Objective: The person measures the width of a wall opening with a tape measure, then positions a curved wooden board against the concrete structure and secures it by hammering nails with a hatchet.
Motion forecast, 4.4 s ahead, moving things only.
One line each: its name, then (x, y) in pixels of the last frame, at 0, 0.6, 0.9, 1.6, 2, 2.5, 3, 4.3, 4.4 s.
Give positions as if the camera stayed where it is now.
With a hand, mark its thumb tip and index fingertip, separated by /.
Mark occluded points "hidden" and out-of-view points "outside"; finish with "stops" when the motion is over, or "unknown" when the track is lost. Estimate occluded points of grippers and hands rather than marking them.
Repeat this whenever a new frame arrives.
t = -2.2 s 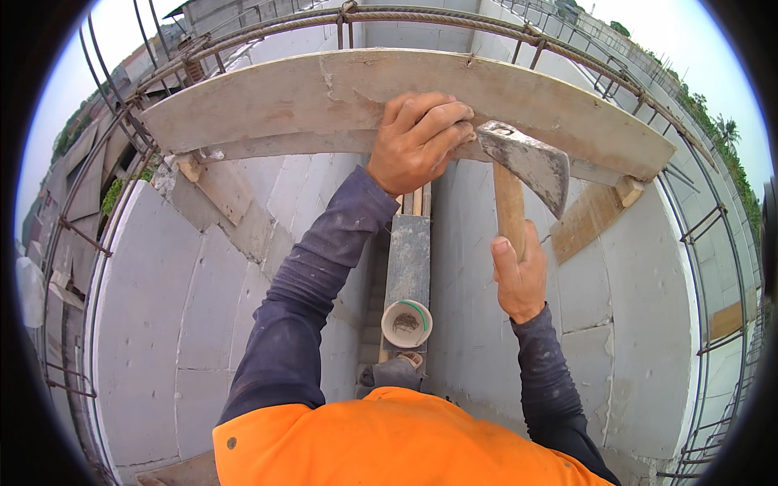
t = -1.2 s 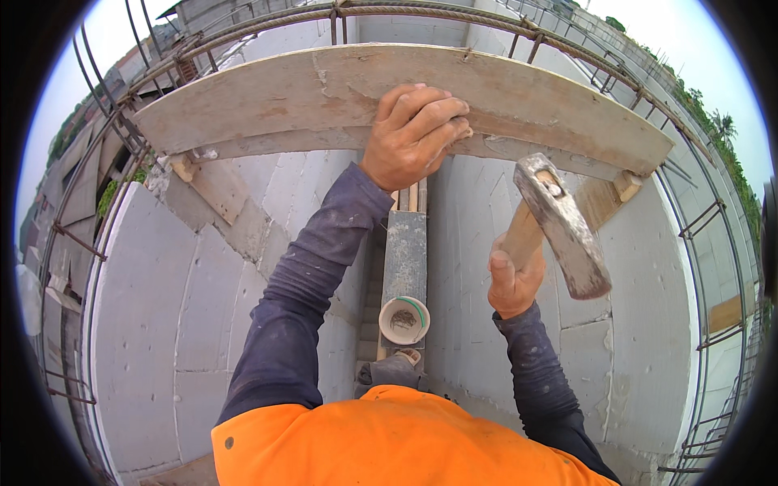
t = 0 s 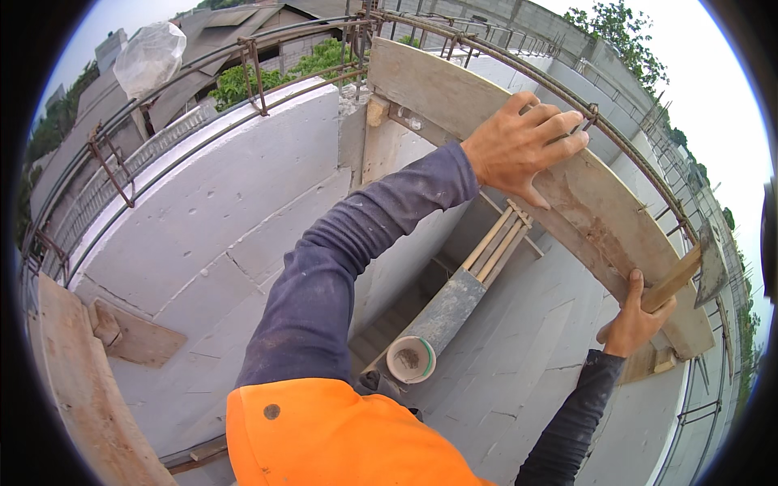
hatchet with wooden handle: (683, 275) (684, 274) (651, 316) (588, 352) (594, 320) (613, 317) (638, 374) (623, 338) (633, 356)
left hand: (547, 204)/(585, 142) (550, 201)/(590, 144) (547, 196)/(592, 141) (534, 185)/(584, 131) (545, 197)/(592, 139) stops
right hand: (638, 273)/(654, 282) (645, 269)/(654, 282) (610, 321)/(608, 328) (564, 374)/(564, 368) (566, 343)/(566, 335) (580, 337)/(571, 336) (588, 362)/(580, 341) (580, 354)/(569, 339) (585, 364)/(576, 343)

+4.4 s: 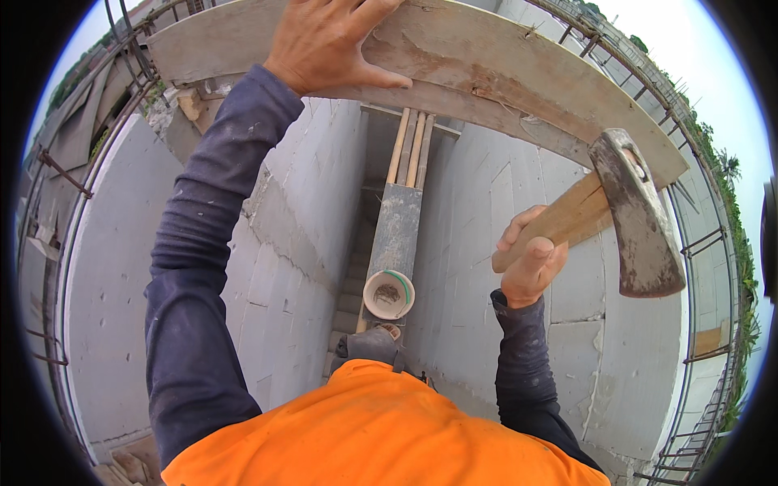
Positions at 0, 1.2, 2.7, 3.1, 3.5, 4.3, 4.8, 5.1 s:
hatchet with wooden handle: (602, 213) (519, 154) (574, 228) (590, 205) (568, 209) (539, 282) (464, 373) (467, 370)
left hand: (404, 75)/outside (407, 77)/outside (404, 77)/outside (401, 81)/outside (395, 81)/outside (363, 217)/(368, 191) (367, 354)/(376, 348) (392, 367)/(392, 361)
right hand: (545, 247)/(524, 219) (517, 208)/(508, 204) (514, 216)/(509, 208) (554, 239)/(532, 232) (543, 246)/(528, 247) (523, 305)/(511, 310) (459, 390)/(451, 408) (463, 387)/(458, 407)

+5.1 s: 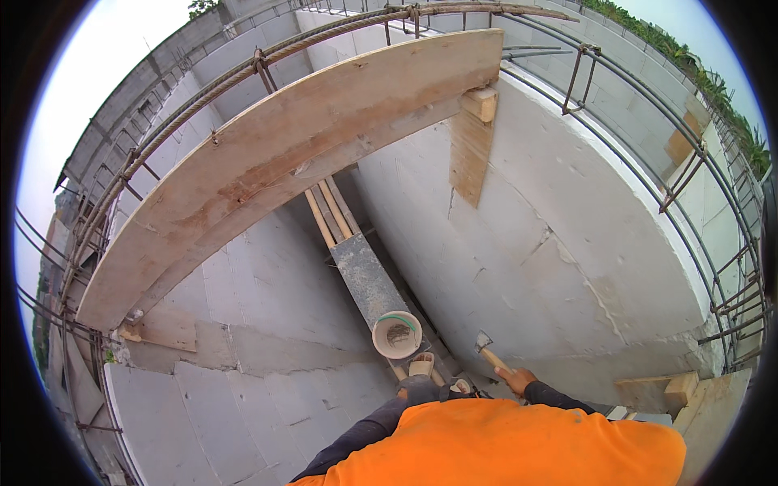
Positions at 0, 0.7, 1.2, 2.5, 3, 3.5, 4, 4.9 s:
hatchet with wooden handle: (490, 352) (501, 367) (485, 370) (492, 367) (488, 357) (488, 348) (494, 350) (459, 276)
left hand: (432, 395)/(429, 390) (443, 386)/(432, 384) (438, 393)/(425, 389) (441, 395)/(425, 386) (440, 398)/(421, 391) (435, 416)/(440, 406) (392, 415)/(394, 412) (435, 316)/(439, 311)
right hand: (496, 369)/(509, 385) (506, 383)/(524, 394) (492, 386)/(508, 399) (496, 385)/(513, 396) (495, 376)/(512, 384) (498, 368)/(516, 373) (507, 372)/(527, 366) (451, 315)/(457, 306)

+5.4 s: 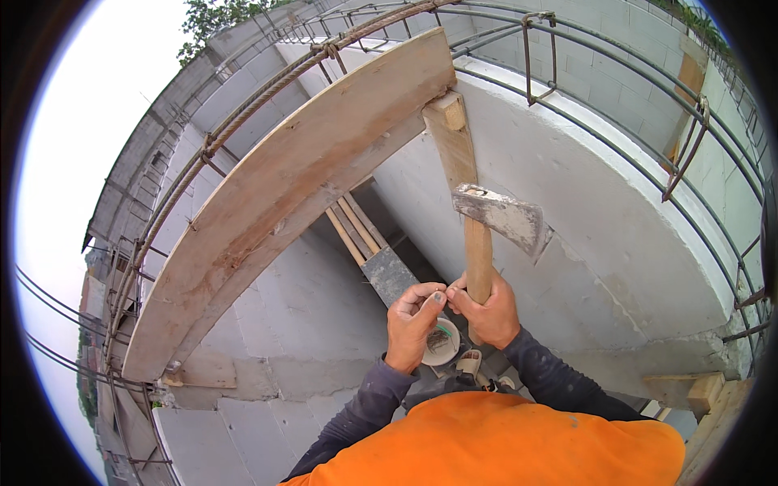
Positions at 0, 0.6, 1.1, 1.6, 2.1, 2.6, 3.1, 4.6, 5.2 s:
hatchet with wooden handle: (483, 237) (472, 216) (467, 192) (430, 190) (446, 198) (446, 189) (446, 183) (440, 168) (431, 167)
small metal nail: (445, 290) hidden hidden hidden (363, 155) (363, 150) (365, 147) stops
left hand: (439, 294)/(442, 286) (381, 150)/(385, 139) (348, 162)/(350, 149) (355, 162)/(351, 151) (357, 160)/(354, 152) (356, 156)/(352, 150) (358, 152)/(352, 151) (362, 153)/(334, 173) (361, 150)/(337, 174)
right hand: (455, 290)/(460, 286) (447, 277)/(456, 272) (463, 263)/(463, 234) (435, 259)/(439, 221) (429, 247)/(436, 226) (424, 239)/(436, 214) (424, 230)/(437, 200) (431, 227)/(442, 206) (429, 225)/(441, 203)

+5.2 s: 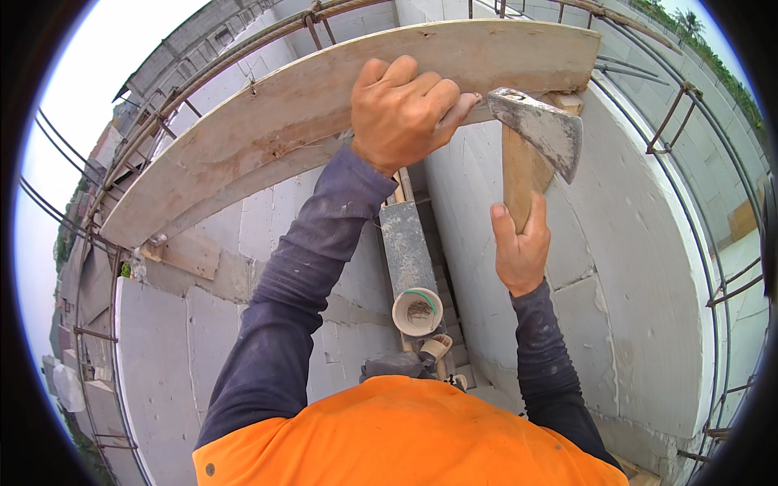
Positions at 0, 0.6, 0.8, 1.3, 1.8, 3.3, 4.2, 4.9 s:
hatchet with wooden handle: (523, 152) (515, 143) (586, 179) (629, 228) (628, 282) (518, 154) (630, 189) (610, 182)
small metal nail: hidden hidden hidden hidden hidden hidden (545, 203) (571, 88)
left hand: (469, 99)/(436, 109) (450, 104)/(427, 111) (449, 104)/(426, 112) (450, 105)/(425, 113) (449, 106)/(424, 111) (444, 105)/(423, 113) (527, 208)/(541, 194) (562, 86)/(569, 83)
right hand: (497, 206)/(513, 190) (492, 196)/(512, 182) (512, 211)/(534, 187) (530, 224)/(552, 195) (515, 220)/(535, 190) (486, 193)/(496, 192) (550, 206)/(547, 205) (557, 209)/(563, 196)

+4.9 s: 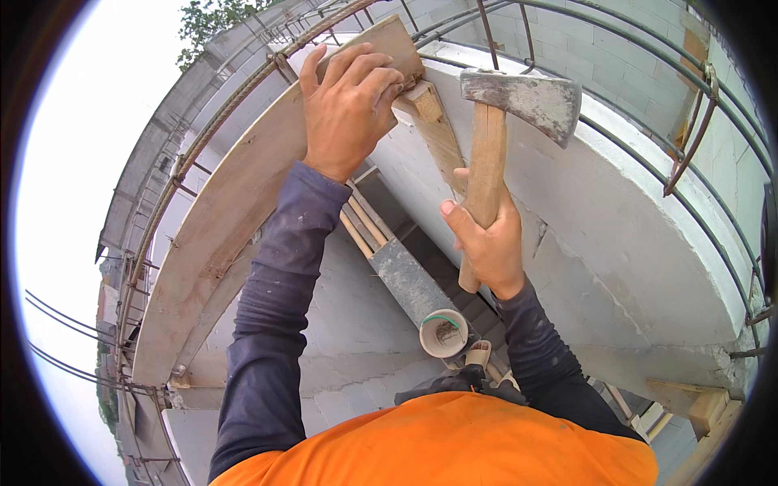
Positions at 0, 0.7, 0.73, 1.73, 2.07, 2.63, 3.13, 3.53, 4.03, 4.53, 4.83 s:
hatchet with wooden handle: (495, 140) (465, 125) (458, 122) (483, 105) (466, 111) (456, 114) (464, 121) (474, 117) (442, 127) (440, 120) (586, 183)
left hand: (396, 88)/(399, 82) (399, 86)/(396, 82) (399, 86)/(395, 82) (387, 101)/(393, 67) (389, 104)/(400, 80) (402, 95)/(402, 86) (397, 93)/(395, 90) (396, 101)/(396, 71) (381, 107)/(368, 42) stops
right hand: (448, 202)/(462, 181) (447, 185)/(467, 153) (446, 183)/(466, 152) (468, 169)/(486, 143) (457, 174)/(473, 148) (447, 175)/(465, 149) (444, 175)/(462, 153) (452, 179)/(467, 159) (432, 172)/(448, 162) (433, 170)/(450, 161) (473, 176)/(487, 153)

